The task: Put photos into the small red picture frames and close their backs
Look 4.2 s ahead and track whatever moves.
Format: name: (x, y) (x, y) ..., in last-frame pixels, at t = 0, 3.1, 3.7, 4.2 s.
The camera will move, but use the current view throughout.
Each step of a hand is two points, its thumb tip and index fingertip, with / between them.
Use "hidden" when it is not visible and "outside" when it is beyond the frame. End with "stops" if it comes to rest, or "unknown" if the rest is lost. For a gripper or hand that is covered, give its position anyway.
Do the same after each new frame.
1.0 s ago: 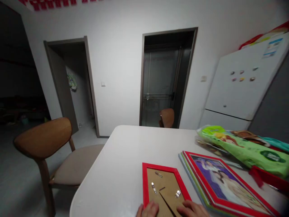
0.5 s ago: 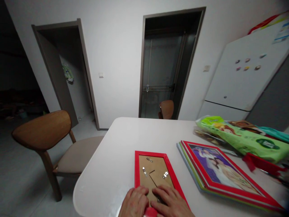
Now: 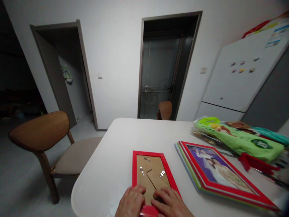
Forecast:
red picture frame (couple in red and black): (152, 179) (189, 167) (225, 168) (157, 145)
lime green picture frame: (193, 175) (193, 175) (193, 175) (160, 164)
brown backing board with clips: (153, 179) (165, 164) hidden hidden
wedding photo of couple in red and black: hidden (192, 168) (225, 167) (157, 144)
right hand: (158, 216)/(152, 206) (198, 169)/(185, 161) (240, 165)/(233, 166) (168, 146)/(162, 149)

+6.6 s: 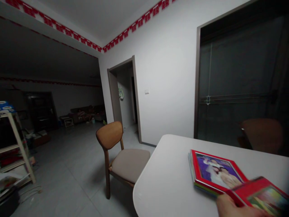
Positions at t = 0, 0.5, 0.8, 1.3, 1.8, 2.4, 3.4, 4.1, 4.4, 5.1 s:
brown backing board with clips: hidden hidden outside outside outside outside outside outside outside (175, 211)

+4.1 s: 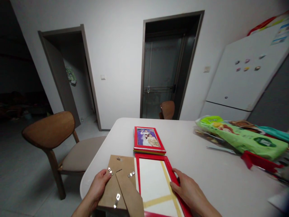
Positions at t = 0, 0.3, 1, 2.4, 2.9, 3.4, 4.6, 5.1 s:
red picture frame (couple in red and black): (158, 186) (161, 183) (161, 183) (167, 189) (166, 190) stops
brown backing board with clips: (122, 184) (136, 179) (118, 181) (113, 179) (113, 179) (113, 179) (120, 180) (125, 181)
wedding photo of couple in red and black: (156, 186) (156, 186) (156, 185) (139, 185) (136, 182) (143, 170) (159, 187) (164, 188)
left hand: (115, 172)/(114, 175) (126, 170)/(127, 170) (111, 171)/(109, 167) (124, 200)/(124, 184) (132, 215)/(145, 193) (132, 173)/(135, 168) (125, 215)/(126, 184) (119, 208)/(120, 188)
right hand: (175, 181)/(173, 169) (161, 174)/(159, 166) (167, 180)/(164, 163) (185, 180)/(183, 175) (180, 180)/(179, 171) (154, 179)/(147, 178) (157, 182)/(155, 171) (141, 204)/(134, 179)

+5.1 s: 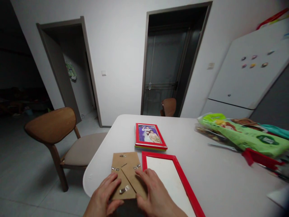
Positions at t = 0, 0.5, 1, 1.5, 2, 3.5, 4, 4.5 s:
red picture frame (couple in red and black): (166, 182) (165, 181) (161, 179) (160, 176) (159, 177) (175, 173) (207, 167) (207, 163)
brown backing board with clips: (127, 175) (164, 181) (161, 179) (158, 176) (158, 174) (173, 174) hidden hidden
wedding photo of couple in red and black: (166, 182) hidden hidden hidden hidden hidden (209, 167) (208, 163)
left hand: (122, 201)/(122, 181) (165, 214)/(163, 195) outside/(157, 198) outside/(155, 202) outside/(154, 201) unknown

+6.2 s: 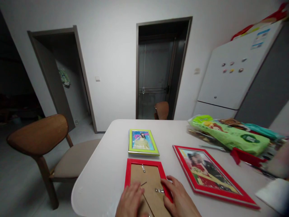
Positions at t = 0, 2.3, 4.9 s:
red picture frame (purple wedding photo): (147, 188) (146, 181) (152, 185)
brown backing board with clips: (147, 189) (146, 177) (108, 187)
left hand: (144, 212)/(146, 191) (135, 188)/(132, 176) (126, 188)/(128, 174)
right hand: (168, 196)/(161, 180) (155, 195)/(146, 182) (150, 175)/(145, 168)

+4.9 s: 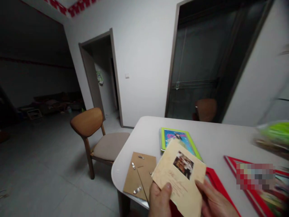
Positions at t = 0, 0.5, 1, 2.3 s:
red picture frame (purple wedding photo): (209, 196) (209, 196) (201, 192) (204, 192)
brown backing board with clips: (140, 175) (140, 175) (140, 175) (197, 194)
cream printed photo insert: (180, 176) (200, 188) (198, 195) hidden
right hand: (197, 179)/(187, 171) (218, 190)/(203, 177) (217, 195)/(217, 184) outside/(211, 202)

